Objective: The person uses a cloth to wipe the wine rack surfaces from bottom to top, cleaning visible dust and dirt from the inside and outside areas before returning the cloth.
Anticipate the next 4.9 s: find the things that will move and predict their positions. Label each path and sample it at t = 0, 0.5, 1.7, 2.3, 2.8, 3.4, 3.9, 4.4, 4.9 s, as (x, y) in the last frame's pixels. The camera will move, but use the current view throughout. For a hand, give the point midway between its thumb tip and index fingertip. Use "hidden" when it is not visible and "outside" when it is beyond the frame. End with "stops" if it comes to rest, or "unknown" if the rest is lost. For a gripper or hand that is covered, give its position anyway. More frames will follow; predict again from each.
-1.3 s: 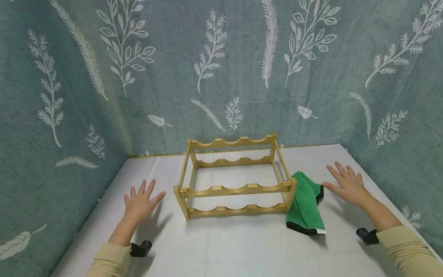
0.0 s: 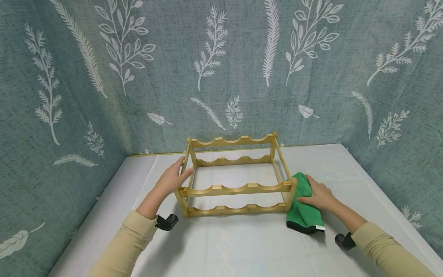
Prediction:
green cleaning cloth: (304, 203) (309, 200) (278, 219) (222, 237) (208, 240) (243, 240) (281, 240) (271, 236) (212, 240)
right hand: (294, 186) (303, 178) (262, 197) (206, 215) (193, 219) (229, 217) (268, 216) (250, 212) (197, 217)

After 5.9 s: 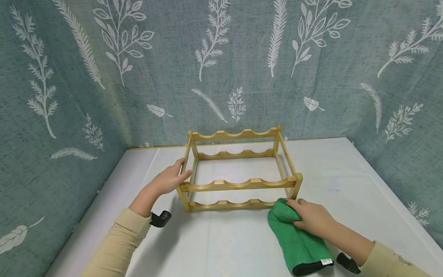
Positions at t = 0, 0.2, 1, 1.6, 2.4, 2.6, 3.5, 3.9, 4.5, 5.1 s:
green cleaning cloth: (297, 239) (307, 238) (321, 209) (316, 230) (305, 212) (258, 220) (243, 212) (296, 212) (250, 220) (290, 211)
right hand: (282, 214) (290, 215) (300, 190) (295, 206) (284, 189) (240, 200) (230, 195) (283, 193) (237, 199) (275, 189)

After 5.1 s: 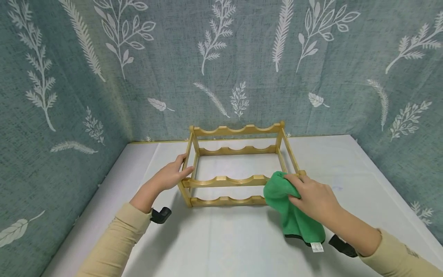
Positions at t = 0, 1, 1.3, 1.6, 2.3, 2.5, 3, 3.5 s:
green cleaning cloth: (293, 209) (209, 232) (204, 225) (197, 211) (199, 212) (212, 207) (270, 129) (256, 138)
wooden wine rack: (242, 167) (242, 166) (242, 166) (242, 166) (242, 166) (243, 166) (244, 168) (258, 176)
right hand: (279, 187) (193, 217) (189, 206) (185, 194) (187, 193) (198, 185) (258, 107) (244, 119)

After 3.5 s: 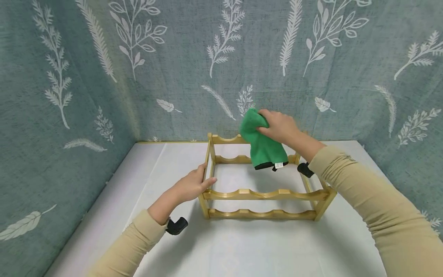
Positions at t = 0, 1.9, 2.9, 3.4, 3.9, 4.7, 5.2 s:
green cleaning cloth: (262, 141) (294, 176) (259, 177) (280, 176) (286, 175) (266, 160) (259, 159)
wooden wine rack: (263, 178) (273, 180) stops
left hand: (206, 170) (219, 158) stops
right hand: (251, 122) (279, 165) (245, 163) (272, 164) (264, 159) (256, 144) unknown

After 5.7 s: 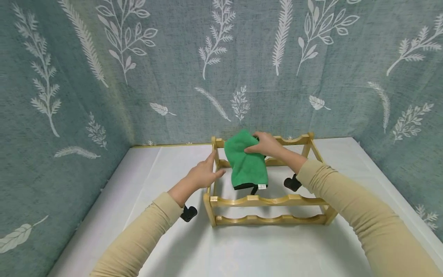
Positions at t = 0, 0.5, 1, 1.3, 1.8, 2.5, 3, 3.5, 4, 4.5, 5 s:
green cleaning cloth: (246, 160) (268, 160) (295, 148) (318, 112) (339, 165) (335, 167) (324, 171) (306, 185) (317, 153) (318, 157) (357, 161)
wooden wine rack: (269, 182) (269, 182) (270, 182) (270, 182) (270, 182) (269, 181) (258, 176) (245, 177) (243, 177) (242, 177) (249, 177)
left hand: (215, 160) (215, 160) (215, 160) (215, 160) (215, 159) (247, 195) (231, 186) (205, 176) (230, 186) (239, 198) (225, 189)
right hand: (244, 143) (266, 148) (295, 133) (322, 104) (332, 147) (320, 155) (308, 161) (293, 176) (308, 137) (313, 139) (351, 144)

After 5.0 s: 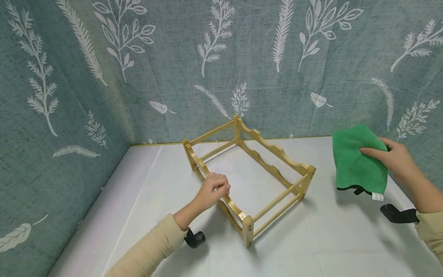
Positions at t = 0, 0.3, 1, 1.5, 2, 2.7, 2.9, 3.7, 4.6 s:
green cleaning cloth: (359, 160) (359, 164) (357, 167) (321, 212) (262, 245) (253, 244) (272, 243) (295, 243) (281, 242)
wooden wine rack: (248, 177) (256, 177) (256, 175) (256, 175) (257, 174) (255, 169) stops
left hand: (224, 189) (219, 180) (224, 174) (229, 189) (225, 179) (219, 171) (220, 171) stops
right hand: (353, 143) (355, 148) (353, 149) (310, 192) (247, 223) (239, 223) (258, 219) (277, 220) (269, 220)

